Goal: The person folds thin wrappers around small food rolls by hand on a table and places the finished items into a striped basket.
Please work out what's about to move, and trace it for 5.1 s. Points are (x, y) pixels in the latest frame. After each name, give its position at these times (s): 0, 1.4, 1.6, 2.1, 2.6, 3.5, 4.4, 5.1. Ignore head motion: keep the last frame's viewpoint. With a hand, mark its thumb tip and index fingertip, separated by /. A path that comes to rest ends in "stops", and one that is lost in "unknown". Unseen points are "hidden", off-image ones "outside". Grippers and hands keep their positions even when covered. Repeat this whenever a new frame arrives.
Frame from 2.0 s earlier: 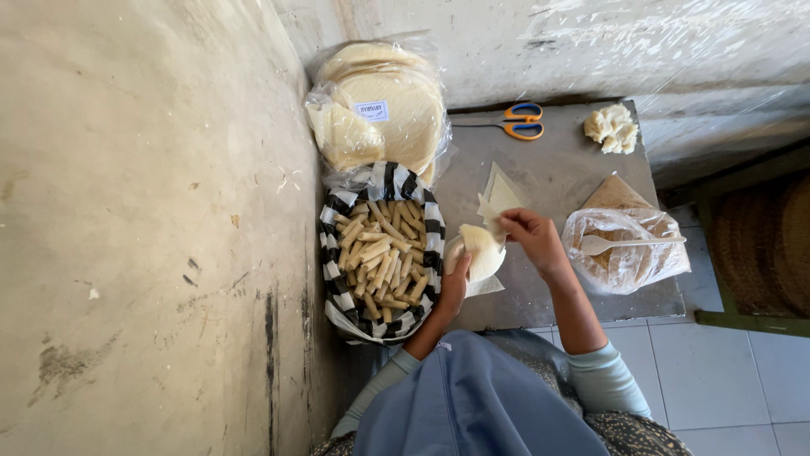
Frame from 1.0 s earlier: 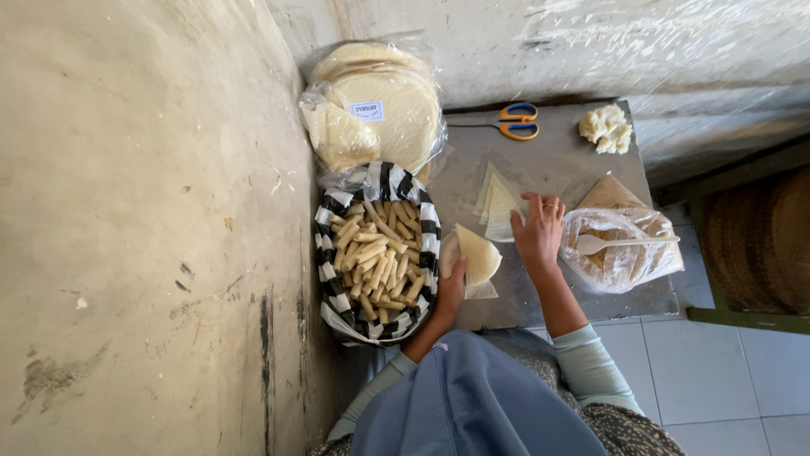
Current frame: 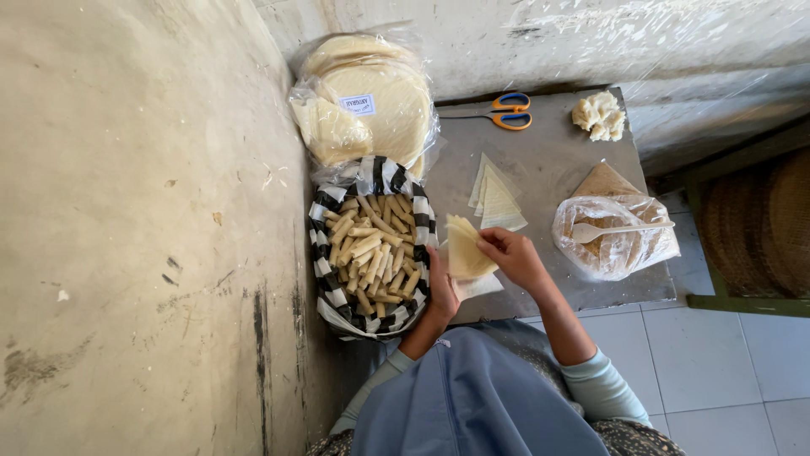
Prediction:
left hand: (430, 251)/(458, 241) (447, 247)/(466, 242) (456, 250)/(469, 246) (464, 254)/(460, 246) stops
right hand: (481, 244)/(477, 235) (482, 253)/(481, 248) (512, 201)/(511, 202) (517, 221)/(507, 216) (518, 230)/(508, 223) (552, 210)/(552, 205) (505, 208)/(512, 208) (508, 206)/(516, 206)

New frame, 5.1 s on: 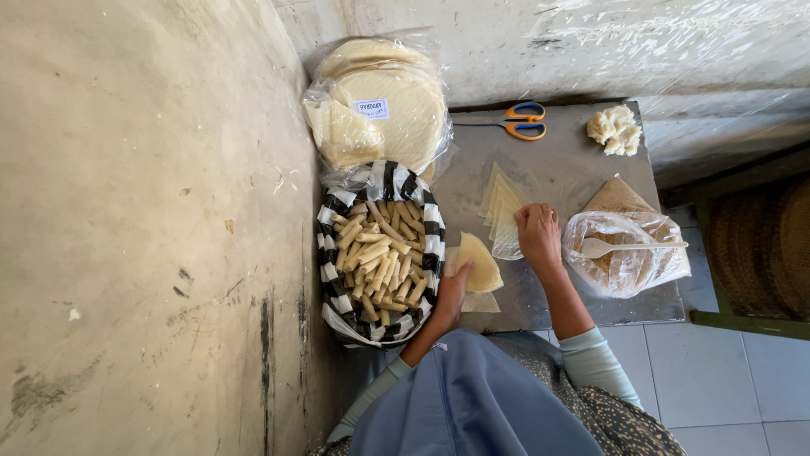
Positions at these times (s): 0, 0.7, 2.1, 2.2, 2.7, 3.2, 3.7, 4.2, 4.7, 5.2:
left hand: (470, 262)/(474, 259) (445, 254)/(452, 245) (468, 266)/(470, 258) (467, 266)/(470, 259) (466, 263)/(472, 260) (458, 262)/(468, 253) (468, 266)/(471, 256) (465, 265)/(465, 254) (459, 261)/(463, 251) (448, 258)/(463, 250)
right hand: (517, 214)/(525, 214) (506, 228)/(511, 223) (511, 231)/(527, 208) (512, 235)/(530, 211) (509, 236)/(529, 208) (488, 262)/(492, 256) (508, 251)/(513, 246) (508, 252)/(520, 238) (511, 250)/(525, 234) (489, 259)/(496, 252)

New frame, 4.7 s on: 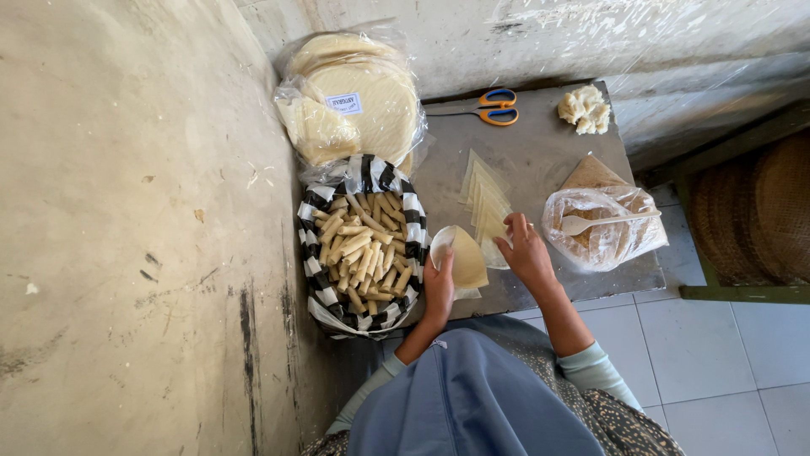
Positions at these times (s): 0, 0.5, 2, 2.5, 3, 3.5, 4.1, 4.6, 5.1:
stack of triangular wrappers: (463, 258) (464, 255) (458, 256) (461, 255) (454, 245) (463, 257) (426, 240) (431, 243) (445, 249)
left hand: (448, 251)/(451, 241) (437, 248)/(452, 241) (463, 255)/(463, 246) (467, 261)/(451, 235) (459, 252)/(452, 235) (465, 252)/(466, 239) (437, 240)/(421, 217) (443, 244)/(431, 223) (457, 249)/(446, 228)
right hand: (497, 237)/(510, 220) (476, 247)/(483, 239) (496, 248)/(498, 246) (507, 244)/(509, 239) (504, 241)/(510, 230) (491, 253)/(495, 247) (496, 257)/(505, 244) (497, 259)/(511, 244) (496, 252)/(507, 238)

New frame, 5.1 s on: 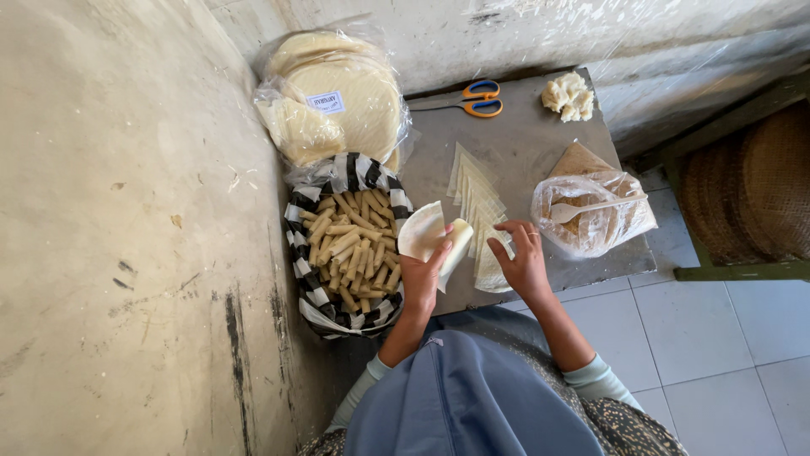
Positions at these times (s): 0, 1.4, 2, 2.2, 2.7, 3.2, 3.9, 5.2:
stack of triangular wrappers: (437, 241) (421, 234) (434, 236) (449, 246) (466, 248) (479, 264) (494, 274) (429, 164)
left hand: (448, 240)/(437, 219) (430, 233)/(416, 212) (445, 238)/(433, 214) (446, 237)/(448, 220) (436, 235)/(461, 223) (446, 238)/(482, 235) (465, 246)/(460, 215) (455, 242)/(448, 224)
right hand: (488, 241)/(498, 227) (509, 271)/(515, 270) (501, 255)/(513, 235) (483, 252)/(480, 239) (495, 241)/(492, 231) (482, 251)/(493, 223) (506, 259)/(504, 248) (436, 158)/(439, 142)

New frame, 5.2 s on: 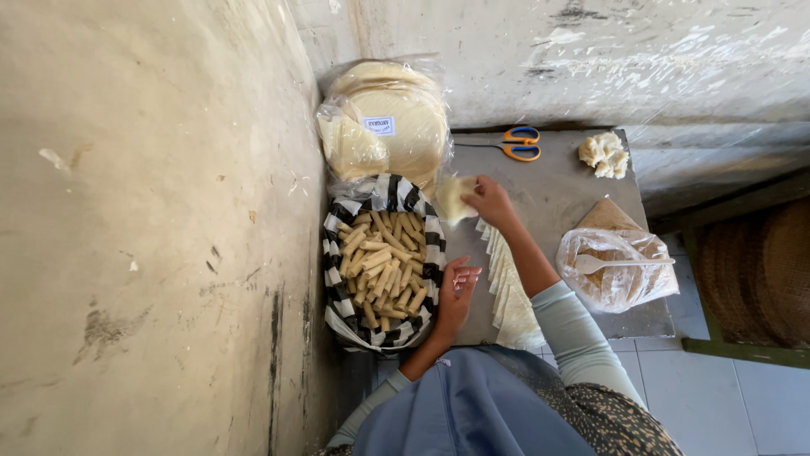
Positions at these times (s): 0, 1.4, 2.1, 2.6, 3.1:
stack of triangular wrappers: (456, 199) (439, 185) stops
right hand: (463, 194)/(468, 179) (609, 196)/(594, 162) (607, 197)/(603, 163) (620, 184)/(614, 157) (625, 172)/(612, 149)

